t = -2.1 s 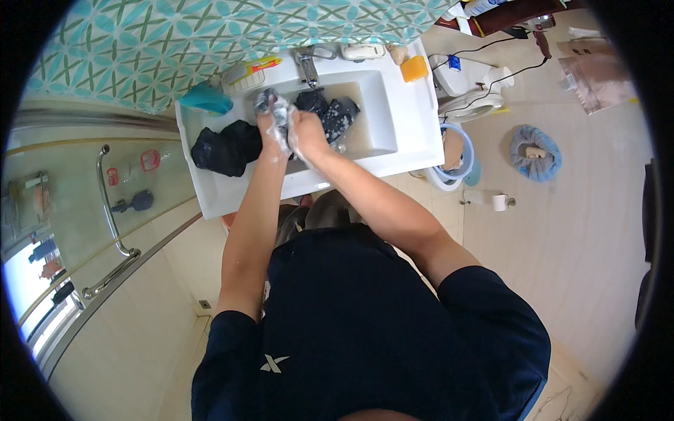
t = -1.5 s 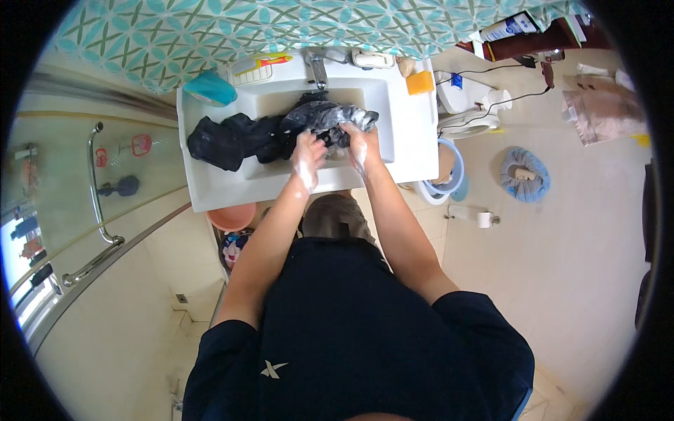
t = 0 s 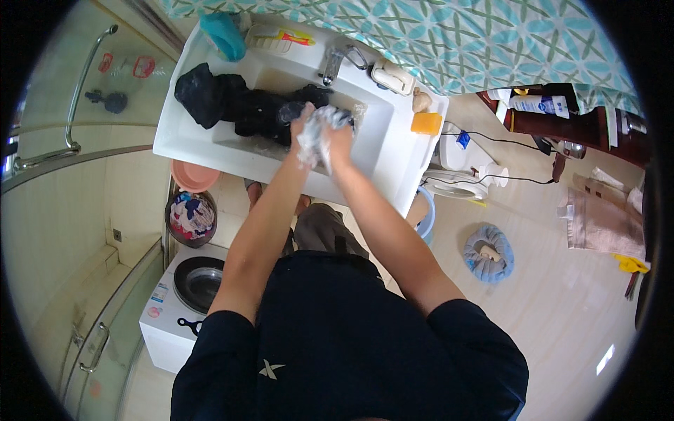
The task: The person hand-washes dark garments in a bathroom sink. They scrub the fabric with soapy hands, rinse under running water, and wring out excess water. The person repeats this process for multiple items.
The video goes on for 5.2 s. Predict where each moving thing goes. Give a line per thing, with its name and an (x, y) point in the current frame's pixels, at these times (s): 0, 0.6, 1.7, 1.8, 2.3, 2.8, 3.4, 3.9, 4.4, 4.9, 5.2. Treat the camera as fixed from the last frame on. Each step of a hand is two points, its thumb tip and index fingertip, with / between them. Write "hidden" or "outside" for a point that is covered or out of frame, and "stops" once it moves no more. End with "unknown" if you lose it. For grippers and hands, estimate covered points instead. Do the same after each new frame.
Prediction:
soapy dark gray garment: (324, 124) (330, 133) (305, 125) (314, 121) (311, 129) (316, 119) (303, 122) (317, 113) (321, 114) (305, 113) (310, 108)
left hand: (313, 109)/(330, 117) (302, 113)/(317, 119) (296, 117)/(311, 118) (297, 120)/(312, 123) (298, 119)/(311, 124) (297, 119)/(311, 122) (301, 122)/(310, 119) (298, 121)/(305, 117) (298, 115)/(310, 116) (293, 118)/(312, 121) (285, 117)/(305, 117)
right hand: (324, 115)/(326, 117) (324, 143)/(326, 131) (298, 124)/(315, 121) (305, 122)/(324, 122) (307, 124)/(317, 124) (307, 121)/(318, 123) (301, 120)/(325, 120) (303, 118)/(313, 120) (308, 115)/(314, 119) (298, 112)/(301, 116) (301, 115)/(303, 120)

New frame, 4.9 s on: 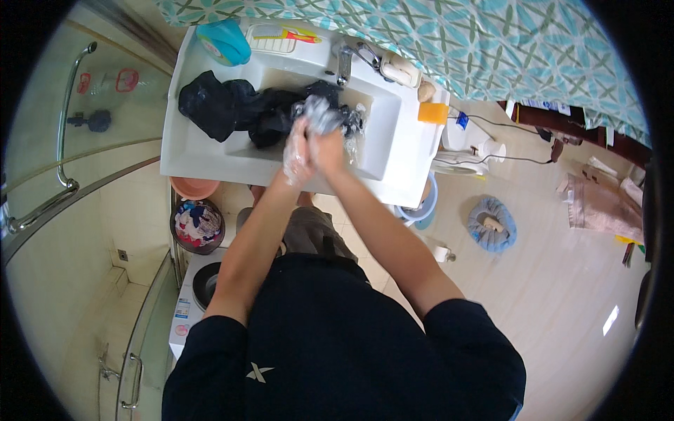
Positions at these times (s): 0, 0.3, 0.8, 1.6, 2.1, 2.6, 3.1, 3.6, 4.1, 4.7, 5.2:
soapy dark gray garment: (320, 115) (324, 109) (304, 131) (306, 133) (327, 110) (323, 109) (339, 131) (337, 126) (324, 132) (333, 111) (335, 113)
left hand: (308, 121)/(326, 121) (301, 120)/(320, 118) (304, 124)/(323, 120) (304, 122)/(325, 122) (305, 125)/(319, 116) (297, 125)/(315, 123) (304, 120)/(325, 125) (318, 105)/(327, 115) (308, 105)/(333, 110) (330, 101)/(342, 107) (316, 90)/(336, 99)
right hand: (315, 115)/(316, 118) (317, 117)/(317, 121) (312, 122)/(313, 116) (307, 129)/(307, 125) (313, 119)/(311, 122) (316, 117)/(319, 113) (385, 125)/(364, 110) (332, 130)/(333, 134) (322, 129)/(323, 127) (330, 118)/(335, 111) (324, 112)/(332, 116)

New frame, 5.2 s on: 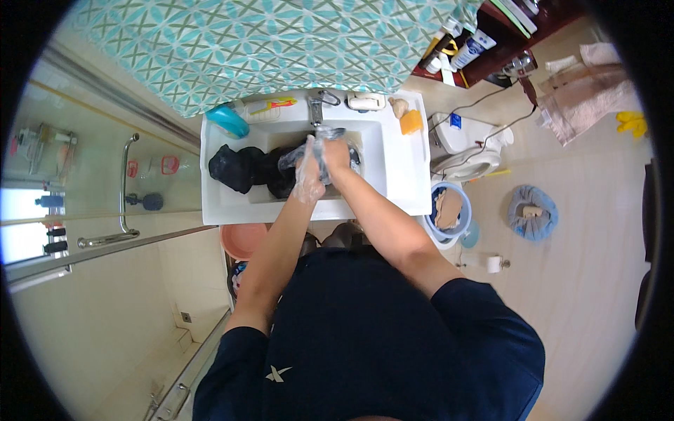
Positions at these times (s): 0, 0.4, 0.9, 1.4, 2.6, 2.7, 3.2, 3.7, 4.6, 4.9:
soapy dark gray garment: (318, 151) (312, 163) (298, 156) (302, 154) (296, 150) (295, 148) (293, 157) (281, 154) (290, 152) (291, 157)
left hand: (298, 138)/(316, 140) (305, 149)/(310, 145) (303, 145)/(309, 144) (288, 137)/(301, 141) (275, 149)/(283, 145) (282, 149)/(286, 143) (285, 150)/(287, 141) (279, 147)/(287, 143) (271, 138)/(284, 138) (273, 143)/(284, 142)
right hand: (306, 151)/(318, 154) (312, 158)/(322, 147) (299, 156)/(308, 149) (303, 144)/(299, 158) (319, 144)/(314, 140) (315, 147)/(314, 142) (308, 150)/(304, 148) (286, 149)/(289, 150) (283, 150)/(284, 155) (299, 136)/(296, 142)

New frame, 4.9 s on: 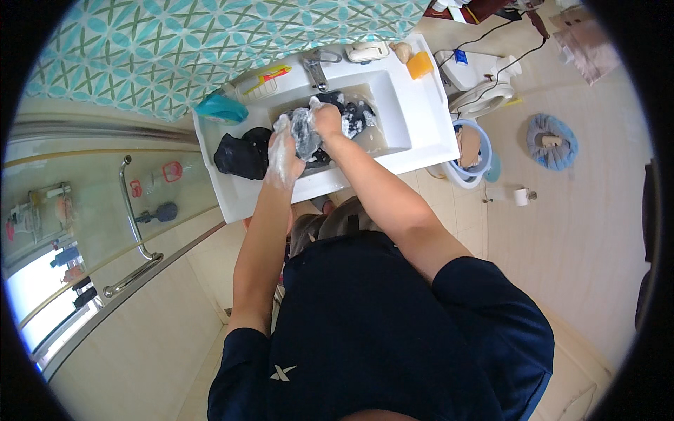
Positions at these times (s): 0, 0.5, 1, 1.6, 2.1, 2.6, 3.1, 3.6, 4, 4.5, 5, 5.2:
soapy dark gray garment: (302, 128) (305, 131) (295, 128) (273, 135) (271, 130) (277, 131) (289, 121) (297, 129) (312, 129) (332, 127) (347, 129) (353, 129)
left hand: (278, 118)/(290, 115) (311, 141)/(298, 127) (275, 126)/(278, 123) (274, 124)/(280, 121) (280, 121)/(287, 116) (288, 114)/(297, 117) (279, 108)/(291, 110) (279, 109)/(284, 105) (299, 124)/(302, 117) (312, 119)/(317, 115) (323, 126)/(327, 120) (329, 122)/(332, 117)
right hand: (304, 104)/(303, 111) (309, 108)/(301, 108) (305, 114)/(307, 106) (282, 124)/(286, 123) (279, 116)/(287, 128) (287, 115)/(291, 128) (289, 112)/(294, 124) (297, 112)/(302, 105) (315, 115)/(318, 109) (335, 133)/(332, 108) (353, 136)/(351, 118) (361, 135)/(356, 130)

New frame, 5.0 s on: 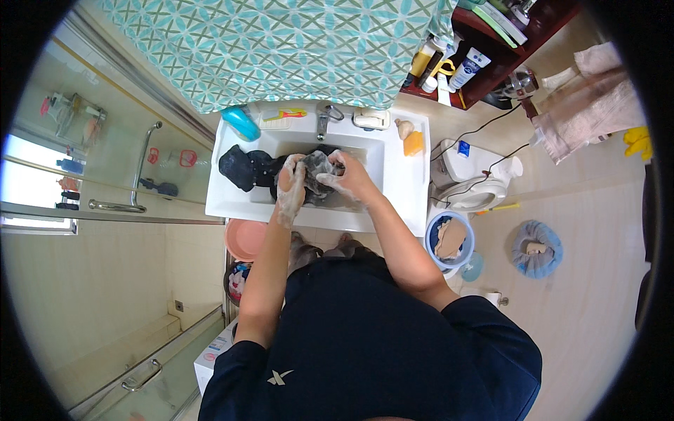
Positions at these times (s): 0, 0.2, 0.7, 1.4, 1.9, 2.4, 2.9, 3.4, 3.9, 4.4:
soapy dark gray garment: (319, 172) (324, 173) (314, 173) (294, 150) (299, 163) (313, 156) (311, 153) (307, 151) (300, 151) (292, 148)
left hand: (302, 163)/(308, 160) (308, 162)/(314, 160) (314, 167)/(312, 156) (276, 139)/(284, 142) (280, 133)/(289, 134) (296, 131)/(308, 138) (304, 139)/(309, 141) (298, 135)/(308, 137) stops
right hand: (320, 178)/(326, 164) (325, 178)/(324, 174) (320, 184)/(314, 169) (319, 152)/(330, 145) (307, 139)/(311, 136) (303, 132)/(305, 141) (298, 139)/(302, 148) (303, 135)/(304, 144) stops

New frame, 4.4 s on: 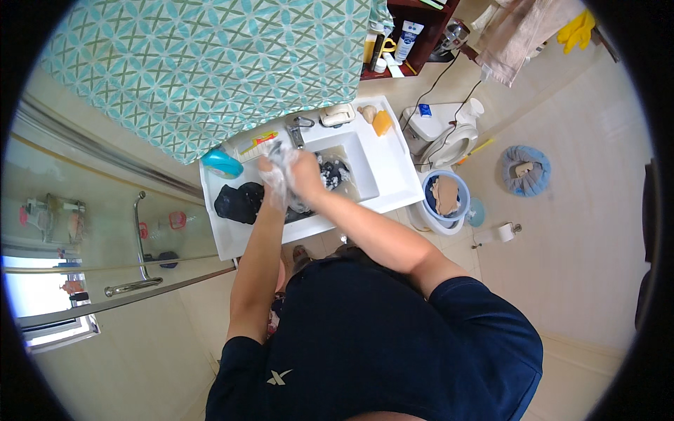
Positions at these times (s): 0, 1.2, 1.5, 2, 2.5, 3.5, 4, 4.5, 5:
soapy dark gray garment: (282, 165) (301, 159) (288, 168) (296, 165) (277, 170) (301, 173) (285, 172) (282, 174) (280, 167)
left hand: (280, 149)/(291, 152) (275, 160)/(283, 156) (282, 156)/(295, 156) (284, 144)/(292, 152) (264, 154)/(272, 157) (287, 161)/(292, 157) (276, 162)/(281, 161) (276, 147)/(289, 150) (275, 149)/(286, 144)
right hand: (288, 148)/(290, 159) (314, 148)/(310, 135) (291, 154)/(292, 157) (290, 154)/(290, 158) (272, 163)/(274, 159) (311, 157)/(311, 142) (283, 158)/(283, 162) (287, 158)/(286, 165) (279, 154)/(284, 155)

